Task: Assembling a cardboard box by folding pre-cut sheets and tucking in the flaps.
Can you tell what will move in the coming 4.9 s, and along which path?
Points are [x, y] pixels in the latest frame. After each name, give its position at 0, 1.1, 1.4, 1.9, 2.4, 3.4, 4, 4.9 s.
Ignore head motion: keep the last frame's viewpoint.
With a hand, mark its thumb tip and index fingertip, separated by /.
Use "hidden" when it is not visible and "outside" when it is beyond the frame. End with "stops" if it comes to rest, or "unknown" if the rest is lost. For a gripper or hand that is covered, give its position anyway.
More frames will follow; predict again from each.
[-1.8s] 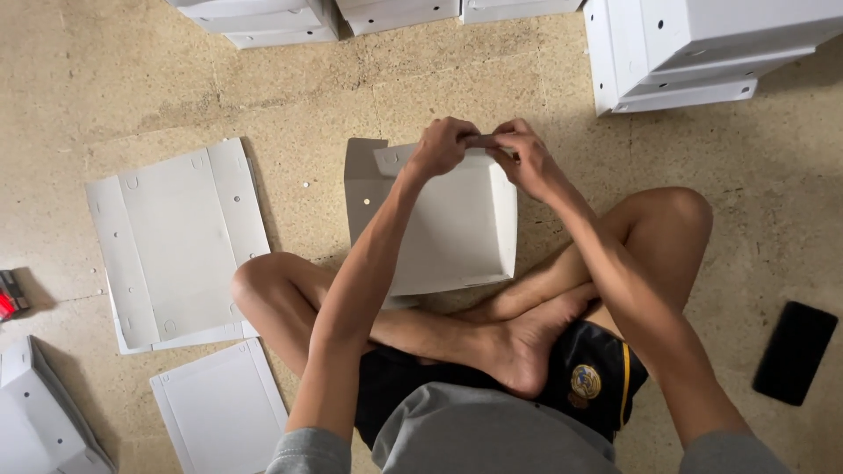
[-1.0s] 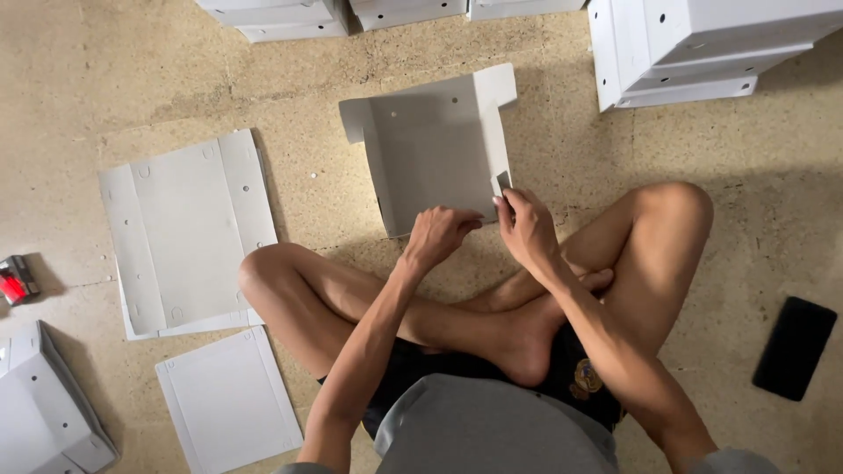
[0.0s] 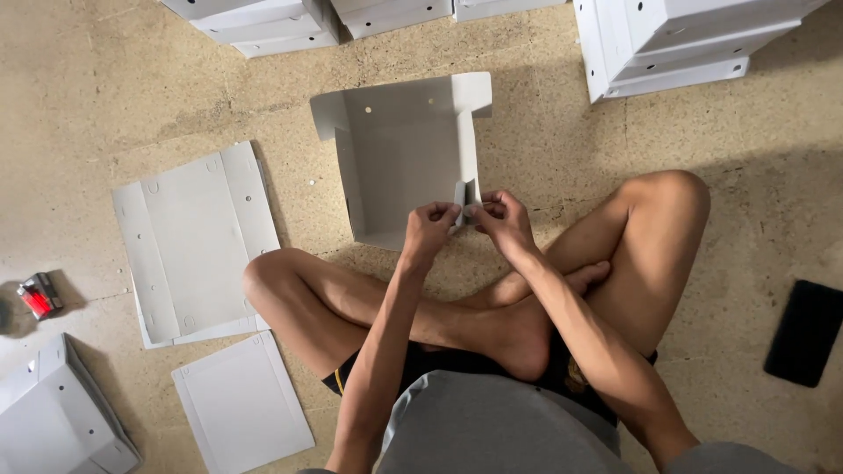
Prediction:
grey-white folding cardboard box: [406, 161] [402, 163] [396, 164] [392, 170] [383, 175] [380, 178] stops
left hand: [460, 207]/[458, 207] [457, 201]/[457, 206] [458, 206]/[458, 213] [455, 208]/[457, 215] [454, 218]/[455, 212] [448, 211]/[451, 221] [444, 217]/[446, 207] [450, 220]/[452, 221]
right hand: [467, 208]/[477, 197] [463, 208]/[470, 201] [466, 213]/[472, 203] [462, 215]/[467, 206] [457, 213]/[463, 205] [451, 216]/[457, 206] [458, 214]/[457, 211] [459, 212]/[463, 205]

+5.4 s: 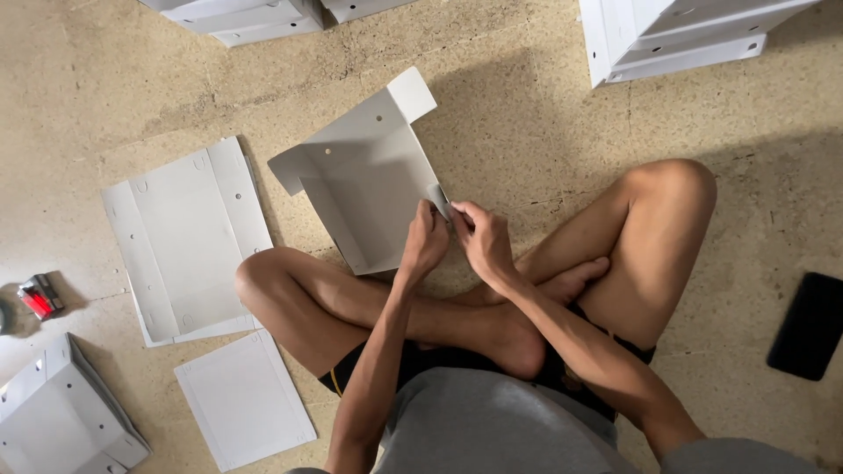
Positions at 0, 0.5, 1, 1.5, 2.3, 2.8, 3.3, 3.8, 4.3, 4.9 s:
grey-white folding cardboard box: [365, 175] [373, 175] [388, 167] [398, 168] [403, 171] [405, 176] [412, 171] [412, 164] [415, 162] [408, 182]
left hand: [437, 215]/[440, 214] [443, 217]/[448, 209] [455, 211]/[461, 214] [458, 215]/[465, 215] [359, 213]/[349, 196] [352, 242]/[338, 195] [360, 230]/[322, 204] [441, 239]/[441, 232] [438, 237]/[438, 227] [474, 196]/[448, 166]
right hand: [451, 214]/[447, 211] [454, 216]/[451, 209] [463, 214]/[465, 213] [468, 206]/[473, 215] [479, 212]/[487, 216] [484, 203]/[499, 207] [486, 210]/[498, 211] [487, 210]/[495, 214] [485, 213]/[498, 211] [525, 152]/[537, 161]

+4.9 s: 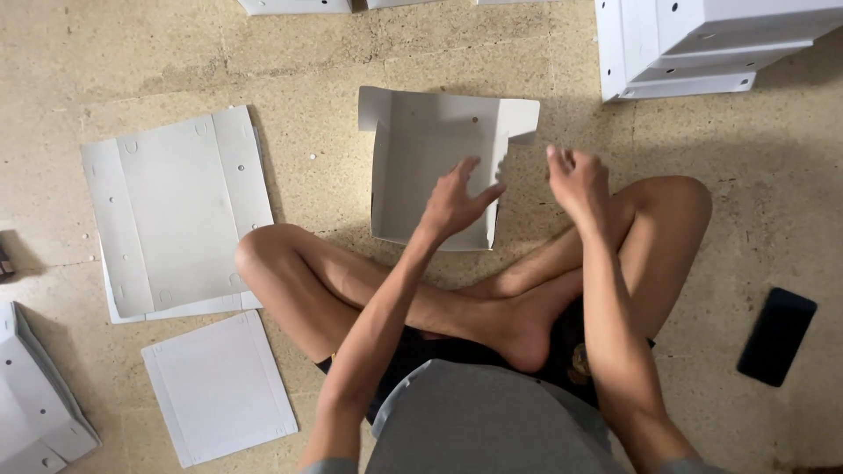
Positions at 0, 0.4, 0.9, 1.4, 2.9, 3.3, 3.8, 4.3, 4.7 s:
grey-white folding cardboard box: [439, 169] [446, 173] [446, 196] [445, 203] stops
left hand: [505, 187]/[477, 158] [517, 178]/[516, 155] [508, 167]/[492, 165] [508, 153]/[498, 153] [502, 163]/[498, 167] [504, 164]/[501, 171] [502, 164]/[501, 168] [498, 164]/[496, 171] [495, 162]/[494, 166]
right hand: [555, 152]/[560, 164] [541, 109]/[535, 118] [505, 149]/[511, 143] [495, 170]/[500, 169] [510, 165]/[513, 152] stops

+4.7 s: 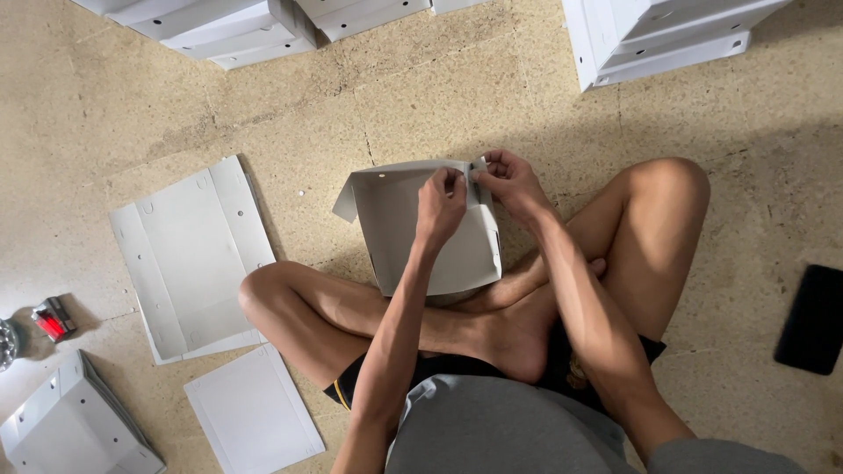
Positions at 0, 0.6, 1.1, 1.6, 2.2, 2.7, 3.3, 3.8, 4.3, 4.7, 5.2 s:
left hand: [461, 177]/[464, 179] [464, 178]/[467, 180] [465, 181]/[465, 185] [465, 178]/[467, 178] [468, 176]/[474, 175] [462, 179]/[467, 177] [465, 171]/[473, 176] [462, 167]/[472, 176] [459, 195]/[461, 193] [381, 286]/[409, 294] [365, 283]/[387, 283]
right hand: [470, 176]/[477, 161] [473, 176]/[480, 166] [470, 177]/[479, 165] [468, 176]/[477, 161] [482, 169]/[482, 167] [475, 171]/[478, 166] [479, 179]/[480, 180] [477, 178]/[481, 181] [477, 173]/[483, 185] [476, 186]/[485, 184] [471, 172]/[486, 157]

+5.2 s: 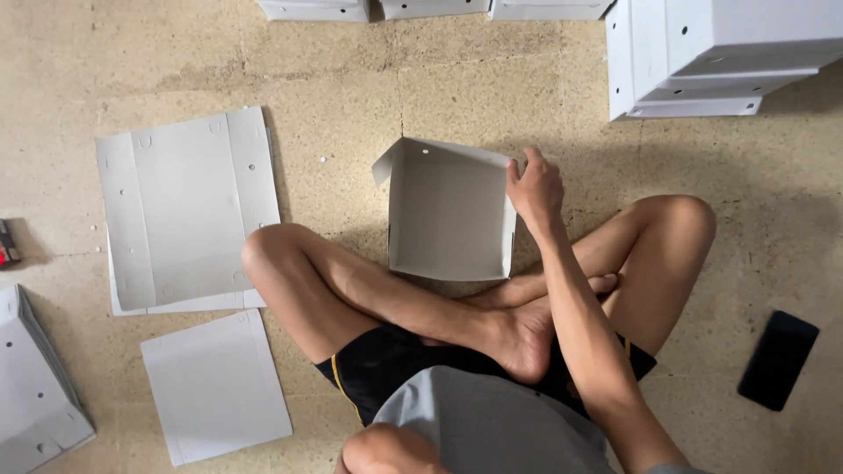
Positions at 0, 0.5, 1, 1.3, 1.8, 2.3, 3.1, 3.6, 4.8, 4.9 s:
grey-white folding cardboard box: [452, 209] [451, 172] [460, 178] [460, 185] [462, 188] [440, 192] [445, 187] [446, 175] [440, 170] [439, 170]
left hand: [452, 223]/[467, 231] [456, 195]/[464, 196] [511, 142]/[514, 126] [504, 137]/[502, 135] [490, 127]/[493, 131] [494, 163]/[490, 149] [506, 239]/[494, 218] [503, 221]/[498, 215] [487, 209]/[485, 208] [488, 208]/[487, 209]
right hand: [511, 165]/[524, 156] [528, 169]/[523, 170] [527, 145]/[546, 132] [530, 140]/[531, 135] [538, 154]/[539, 150] [489, 163]/[504, 178] [513, 208]/[514, 224] [506, 216]/[504, 216] [497, 205]/[499, 193] [496, 207]/[499, 195]

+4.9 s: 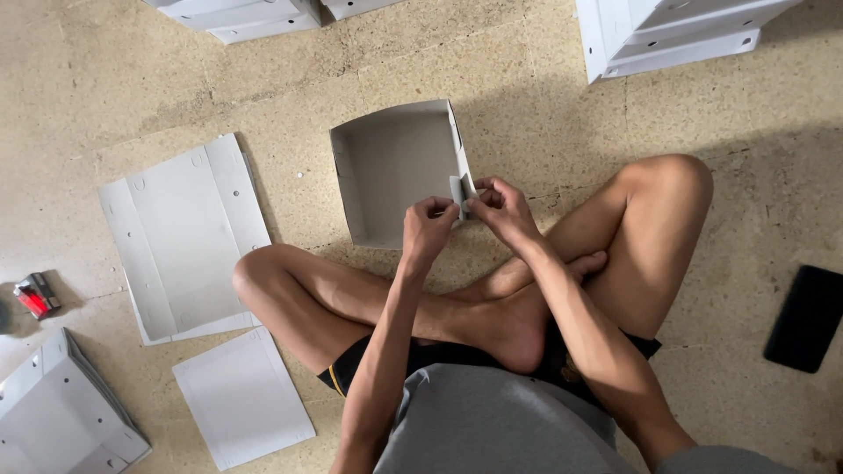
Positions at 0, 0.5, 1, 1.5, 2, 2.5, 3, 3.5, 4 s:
grey-white folding cardboard box: [402, 174] [398, 175] [396, 175] [392, 177] [385, 181] [387, 182] [411, 171] [406, 171] [413, 173]
left hand: [456, 206]/[458, 206] [458, 207]/[459, 209] [457, 206]/[458, 209] [454, 199]/[457, 192] [455, 199]/[458, 195] [429, 200]/[428, 191] [378, 213]/[345, 198] [353, 164]/[349, 129] [355, 157]/[348, 127]
right hand: [466, 202]/[470, 188] [464, 202]/[469, 190] [462, 202]/[465, 191] [459, 198]/[465, 197] [456, 202]/[449, 198] [466, 198]/[471, 210] [464, 182]/[486, 189] [448, 117]/[438, 85] [445, 109]/[449, 98]

